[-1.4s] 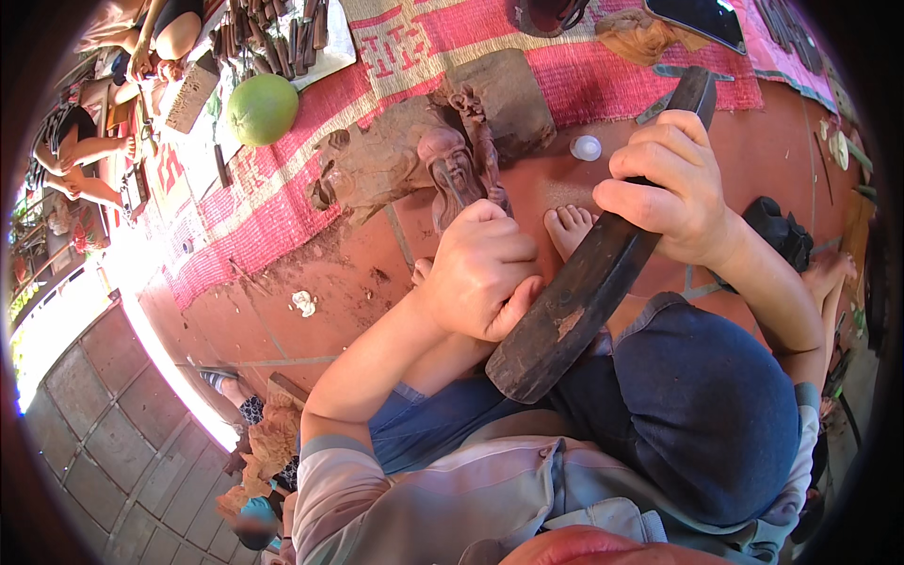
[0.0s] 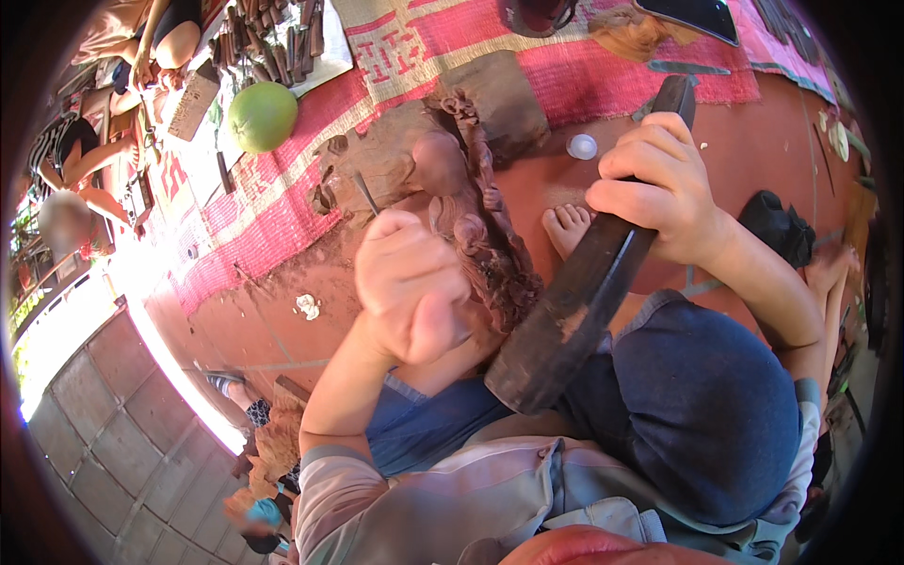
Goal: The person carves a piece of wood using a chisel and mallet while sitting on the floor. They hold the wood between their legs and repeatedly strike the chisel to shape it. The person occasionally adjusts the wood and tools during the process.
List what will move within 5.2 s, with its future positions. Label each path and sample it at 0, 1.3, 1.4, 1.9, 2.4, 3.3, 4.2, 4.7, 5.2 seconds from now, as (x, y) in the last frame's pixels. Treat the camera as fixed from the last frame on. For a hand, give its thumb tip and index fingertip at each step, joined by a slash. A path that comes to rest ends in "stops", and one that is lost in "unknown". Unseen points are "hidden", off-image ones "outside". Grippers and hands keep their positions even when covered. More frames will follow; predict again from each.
dark wooden mallet: (596, 268) (533, 142) (521, 138) (468, 103) (619, 246) (607, 252) (647, 271) (634, 245) (632, 248)
wood-handled chisel: (391, 240) (359, 212) (359, 224) (433, 225) (491, 228) (481, 228) (483, 219) (483, 211) (487, 240)
left hand: (457, 287)/(451, 296) (287, 198)/(372, 211) (297, 200)/(373, 195) (273, 191)/(343, 195) (562, 308)/(546, 292) (542, 302)/(527, 290) (545, 265)/(521, 273) (550, 242)/(528, 260) (560, 296)/(540, 293)
right hand: (608, 209)/(595, 196) (619, 138)/(604, 98) (612, 137)/(606, 93) (608, 122)/(601, 72) (621, 209)/(623, 188) (612, 211)/(609, 196) (637, 205)/(633, 210) (645, 196)/(634, 182) (636, 206)/(629, 198)

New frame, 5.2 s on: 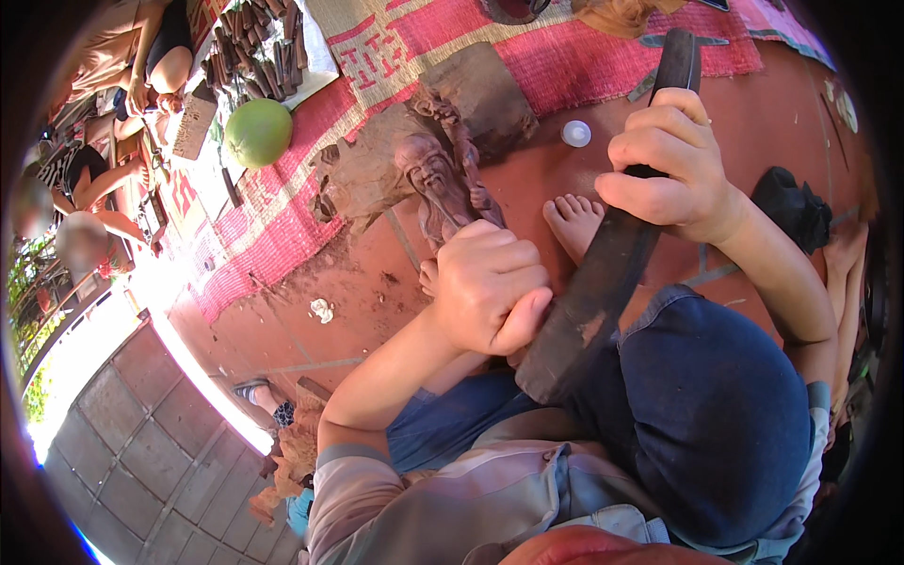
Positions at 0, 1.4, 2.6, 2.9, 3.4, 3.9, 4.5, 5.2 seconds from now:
dark wooden mallet: (621, 243) (639, 260) (610, 224) (609, 235) (614, 220) (627, 233) (562, 79) (520, 104)
wood-handled chisel: (469, 243) (459, 212) (467, 216) (468, 214) (469, 211) (415, 260) (344, 202) (365, 154)
left hand: (547, 297)/(528, 294) (518, 250)/(508, 266) (537, 274)/(526, 272) (535, 266)/(520, 270) (541, 253)/(522, 262) (377, 249)/(443, 283) (250, 190)/(335, 224) (277, 105)/(334, 143)
right hand: (625, 196)/(614, 189) (636, 183)/(624, 170) (621, 173)/(605, 163) (622, 183)/(607, 175) (622, 178)/(611, 175) (624, 166)/(623, 144) (637, 114)/(620, 62) (606, 107)/(582, 55)

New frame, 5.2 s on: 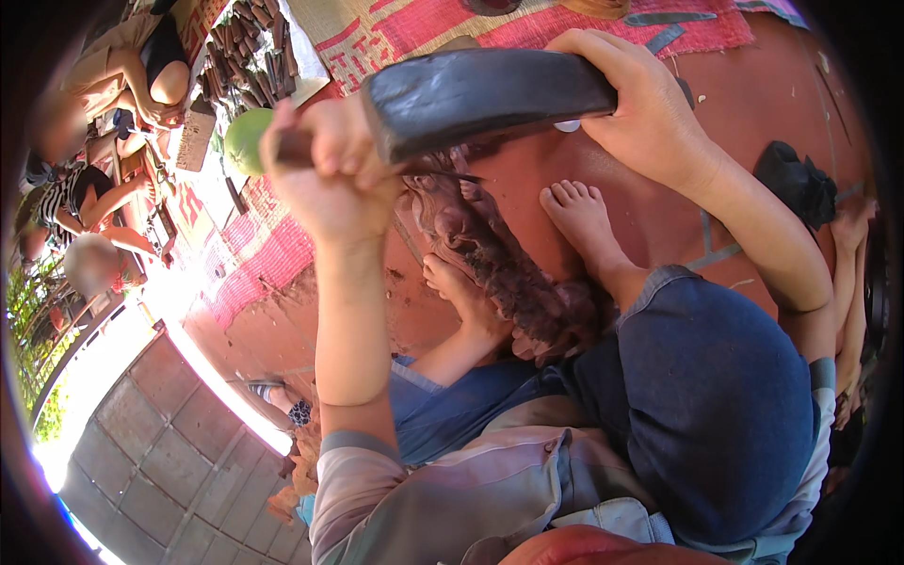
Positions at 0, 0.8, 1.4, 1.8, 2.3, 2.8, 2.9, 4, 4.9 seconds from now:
dark wooden mallet: (494, 96) (549, 99) (571, 204) (579, 227) (576, 229) (602, 223) (610, 210) (606, 217) (596, 225)
wood-handled chisel: (346, 158) (452, 228) (454, 223) (455, 221) (454, 221) (446, 208) (450, 207) (466, 210) (452, 203)
left hand: (261, 122)/(316, 151) (523, 314)/(483, 293) (520, 297)/(497, 278) (518, 302)/(506, 275) (511, 298)/(516, 268) (508, 263)/(486, 272) (511, 264)/(487, 272) (541, 260)/(525, 265) (512, 245)/(504, 260)
right hand: (583, 90)/(550, 41) (612, 147)/(590, 102) (603, 168)/(583, 142) (598, 178)/(578, 171) (595, 180)/(574, 172) (599, 189)/(585, 194) (597, 180)/(584, 186) (605, 182)/(590, 183) (597, 184)/(583, 183)

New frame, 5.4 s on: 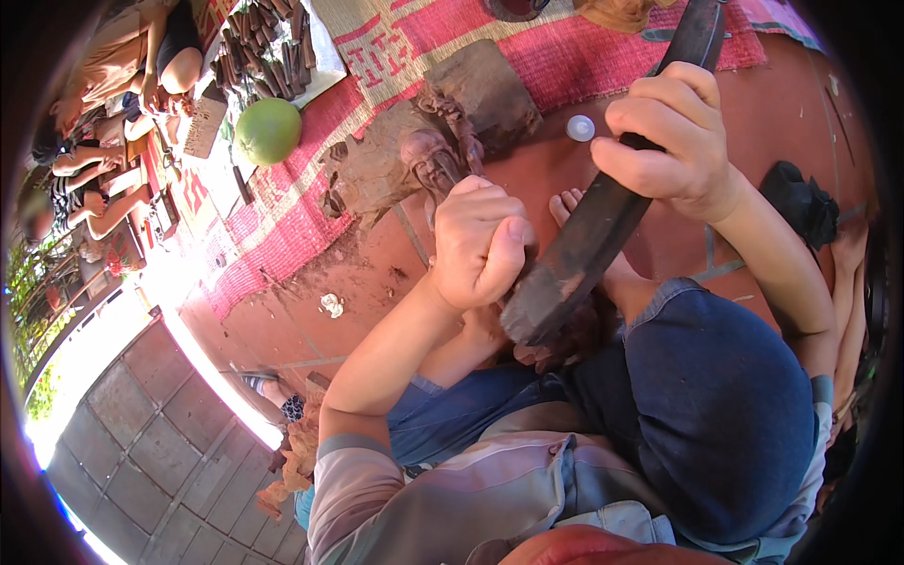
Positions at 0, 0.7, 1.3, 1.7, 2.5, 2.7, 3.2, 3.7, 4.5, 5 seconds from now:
dark wooden mallet: (614, 195) (627, 231) (624, 238) (628, 236) (614, 212) (611, 212) (615, 204) (620, 195) (689, 112) (700, 164)
wood-handled chisel: (466, 195) (508, 223) (481, 206) (482, 204) (481, 210) (479, 211) (468, 200) (480, 238) (439, 238) (527, 200)
left hand: (518, 225)/(514, 255) (568, 295)/(569, 277) (556, 250)/(537, 258) (554, 237)/(536, 255) (554, 263)/(545, 260) (553, 260)/(545, 258) (528, 239)/(525, 254) (523, 265)/(492, 209) (464, 235)/(424, 199) (534, 226)/(517, 171)
right hand: (620, 161)/(611, 160) (623, 173)/(613, 162) (620, 188)/(609, 178) (619, 198)/(610, 193) (620, 169)/(608, 159) (618, 172)/(606, 162) (618, 171)/(608, 169) (618, 148)/(620, 122) (626, 139)/(643, 114) (639, 165)/(650, 143)

